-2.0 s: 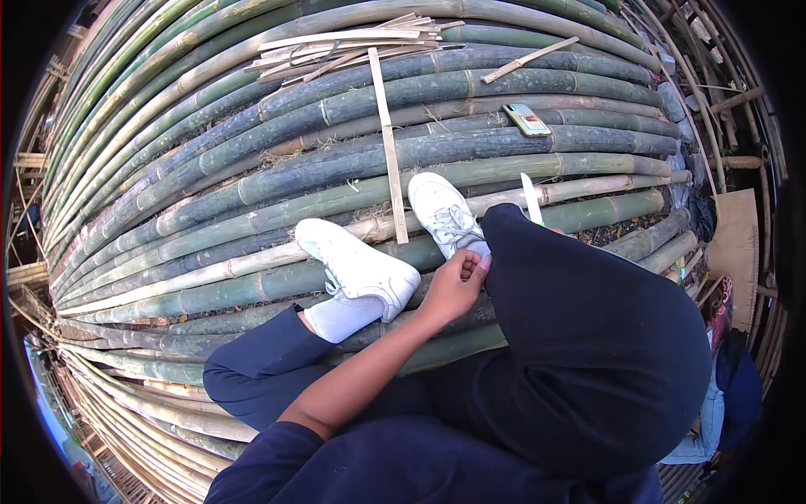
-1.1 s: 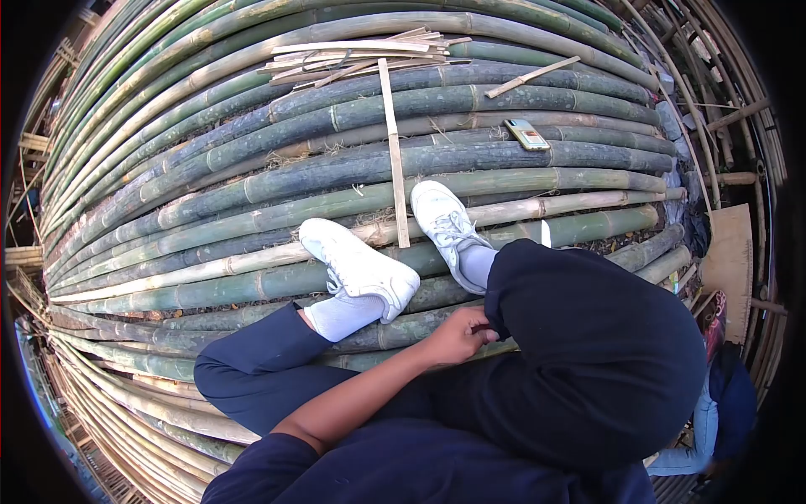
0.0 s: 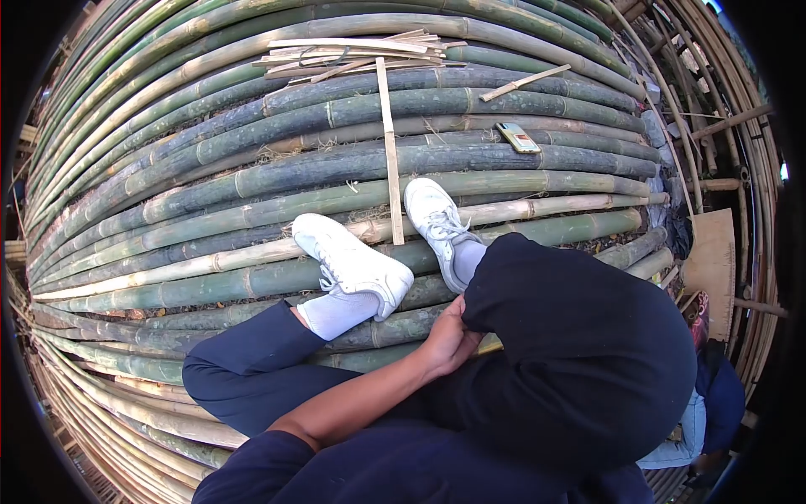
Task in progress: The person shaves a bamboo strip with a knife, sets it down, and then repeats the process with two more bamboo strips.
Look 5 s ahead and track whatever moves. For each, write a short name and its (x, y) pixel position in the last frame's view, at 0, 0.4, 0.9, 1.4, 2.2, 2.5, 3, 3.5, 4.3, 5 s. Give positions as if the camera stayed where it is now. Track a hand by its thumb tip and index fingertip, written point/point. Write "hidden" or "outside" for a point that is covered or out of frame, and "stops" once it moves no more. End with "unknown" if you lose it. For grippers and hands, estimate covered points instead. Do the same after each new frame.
green-handled knife: (555, 228) (554, 224) (521, 197) (467, 193) (542, 114) (545, 101) (467, 131) (479, 152) (484, 151) (473, 146)
flat bamboo strip: (390, 147) (390, 147) (390, 147) (388, 132) (529, 106) (540, 79) (541, 70) stops
flat bamboo strip: (349, 43) (349, 43) (349, 43) (349, 43) (349, 43) (349, 43) (349, 43) (354, 42) (346, 42) (256, 154)
left hand: (481, 307)/(488, 287) (458, 263)/(457, 258) (447, 212)/(461, 236) (403, 212)/(387, 212) (449, 203)/(443, 190) (451, 203)/(447, 191) (408, 121)/(400, 111) (417, 72)/(418, 59) (374, 73)/(372, 39) (273, 148)/(231, 134)
right hand: (545, 237)/(555, 243) (530, 233)/(540, 239) (501, 223)/(517, 226) (466, 219)/(484, 219) (520, 115)/(525, 122) (540, 87)/(543, 92) (449, 152)/(457, 153) (466, 174)/(475, 175) (469, 173)/(478, 174) (455, 164)/(465, 166)

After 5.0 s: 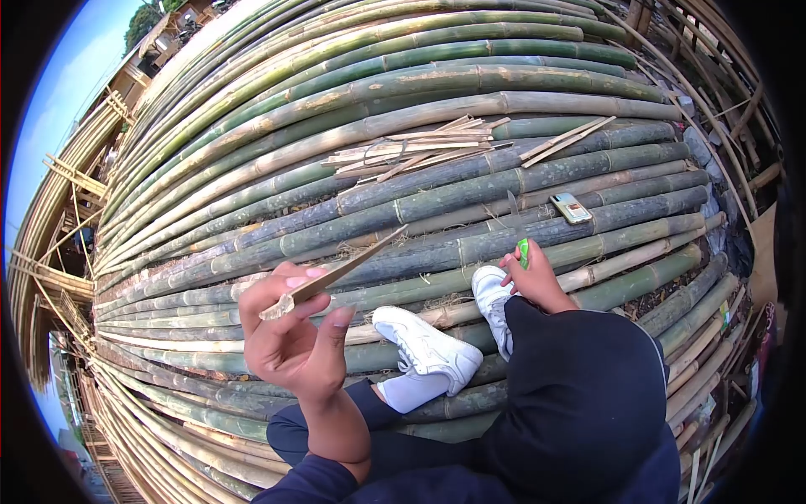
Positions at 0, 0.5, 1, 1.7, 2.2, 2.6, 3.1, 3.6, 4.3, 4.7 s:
green-handled knife: (521, 237) (520, 244) (517, 244) (555, 29) (435, 240) (553, 308) (627, 368) (530, 373) (335, 322) (328, 327)
flat bamboo strip: (338, 272) (375, 303) (375, 269) (320, 353) (331, 356) (333, 346) (342, 348) (345, 354) (282, 374) (274, 369)
left hand: (351, 307)/(324, 300) (369, 291)/(305, 293) (377, 257)/(351, 241) (229, 373)/(253, 377) (268, 377)/(300, 378) (276, 367)/(307, 373) (293, 380)/(322, 382) (286, 386)/(309, 387) (193, 432)/(223, 392) (205, 422)/(238, 386)
right hand: (507, 257)/(517, 257) (506, 260)/(515, 259) (504, 259)/(513, 260) (561, 97)/(588, 108) (470, 295)/(516, 262) (570, 357)/(612, 327) (611, 414)/(650, 399) (512, 416)/(556, 407) (342, 334)/(355, 337) (334, 336)/(347, 341)

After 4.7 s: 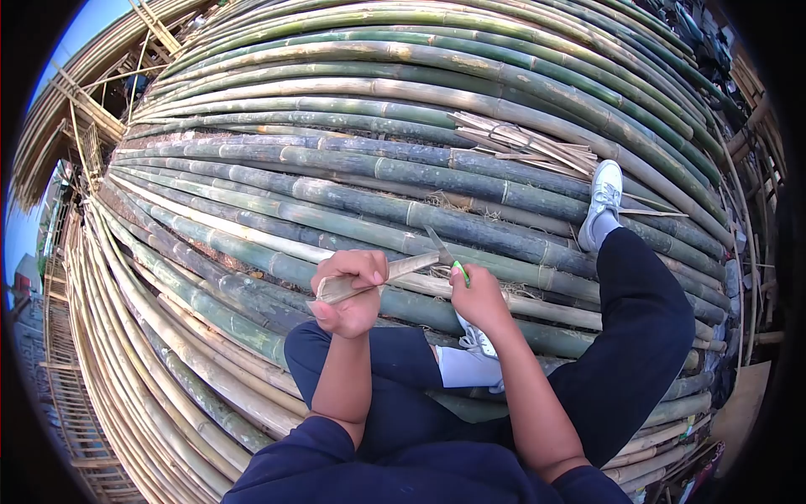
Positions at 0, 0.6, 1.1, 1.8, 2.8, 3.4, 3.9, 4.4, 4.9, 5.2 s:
green-handled knife: (448, 256) (398, 260) (389, 255) (362, 267) (407, 256) (392, 252) (388, 260) (412, 260) (397, 251) (410, 257)
flat bamboo strip: (380, 273) (341, 276) (344, 267) (351, 273) (378, 265) stops
left hand: (306, 303)/(372, 273) (268, 302)/(327, 286) (254, 284)/(300, 282) (257, 295)/(300, 292) (278, 293)/(335, 286) (269, 287)/(324, 283) (286, 297)/(341, 286) (271, 293)/(325, 282) (284, 297)/(333, 287) (276, 293)/(332, 286)
right hand: (455, 267)/(457, 278) (405, 276)/(412, 287) (396, 270)/(405, 276) (376, 287)/(388, 291) (409, 274)/(416, 279) (404, 276)/(415, 281) (393, 283)/(403, 288) (418, 274)/(423, 281) (408, 276)/(418, 279) (414, 270)/(421, 277)

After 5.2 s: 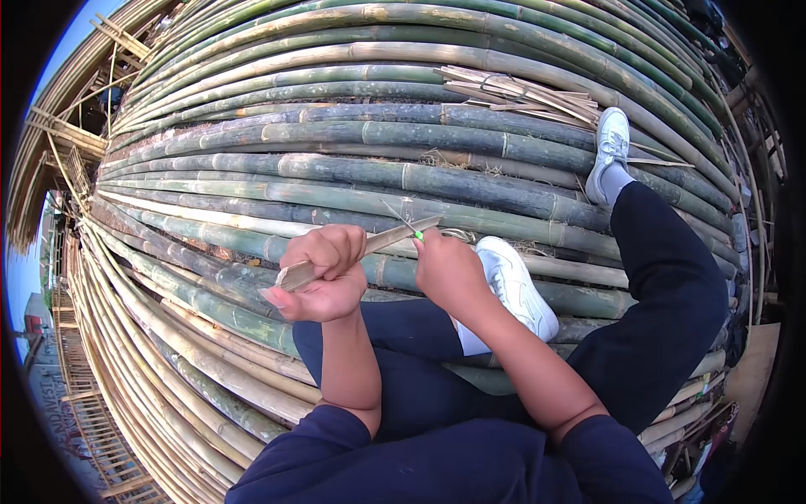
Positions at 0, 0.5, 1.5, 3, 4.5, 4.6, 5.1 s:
green-handled knife: (409, 226) (385, 236) (394, 226) (437, 222) (423, 208) (422, 215) (446, 228)
left hand: (253, 295)/(320, 274) (263, 295)/(321, 272) (274, 314)/(341, 269) (267, 306)/(330, 266) (266, 292)/(329, 258) stops
right hand: (416, 241)/(425, 247) (397, 254)/(411, 258) (412, 242)/(422, 250) (438, 235)/(446, 244) (429, 225)/(434, 229) (425, 234)/(432, 237) (447, 233)/(452, 240)

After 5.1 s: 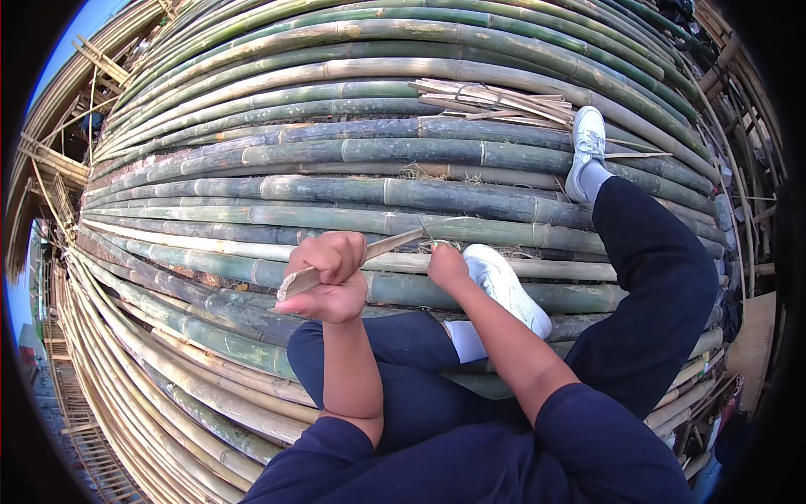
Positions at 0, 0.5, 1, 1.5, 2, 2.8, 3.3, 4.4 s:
green-handled knife: (431, 239) (412, 225) (429, 242) (423, 235) (412, 213) (422, 238) (426, 226) (440, 204)
flat bamboo strip: (366, 253) (359, 250) (349, 250) (378, 247) (370, 240) (343, 244) (341, 245) (369, 248)
left hand: (267, 313)/(326, 275) (254, 309)/(316, 272) (244, 300)/(303, 265) (290, 283)/(344, 257) (279, 305)/(332, 264) (252, 291)/(305, 254) (253, 295)/(305, 257) (291, 306)/(325, 299)
right hand: (432, 244)/(438, 251) (415, 241)/(421, 243) (431, 253)/(439, 259) (425, 245)/(432, 254) (416, 233)/(422, 236) (418, 245)/(424, 248) (426, 240)/(432, 243) (452, 215)/(451, 227)

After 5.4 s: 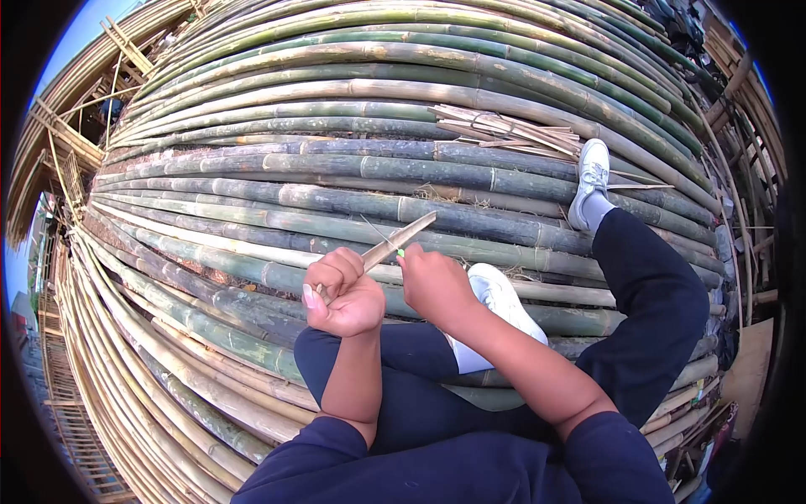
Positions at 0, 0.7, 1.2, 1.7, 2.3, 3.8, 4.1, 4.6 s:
green-handled knife: (392, 246) (376, 231) (364, 242) (391, 230) (404, 228) (396, 233) (395, 226) (394, 223)
flat bamboo strip: (371, 257) (366, 252) (352, 254) (369, 253) (363, 251) (366, 245) (371, 243) (355, 242)
left hand: (308, 293)/(337, 293) (300, 282)/(328, 286) (285, 280)/(317, 284) (309, 287)/(339, 291) (294, 279)/(326, 285) (292, 276)/(322, 278) (296, 281)/(330, 279) (269, 274)/(309, 273)
right hand: (401, 258)/(416, 265) (393, 250)/(408, 264) (381, 259)/(396, 268) (406, 252)/(421, 266) (417, 247)/(429, 260) (405, 250)/(416, 263) (405, 241)/(418, 254) (402, 237)/(413, 246)

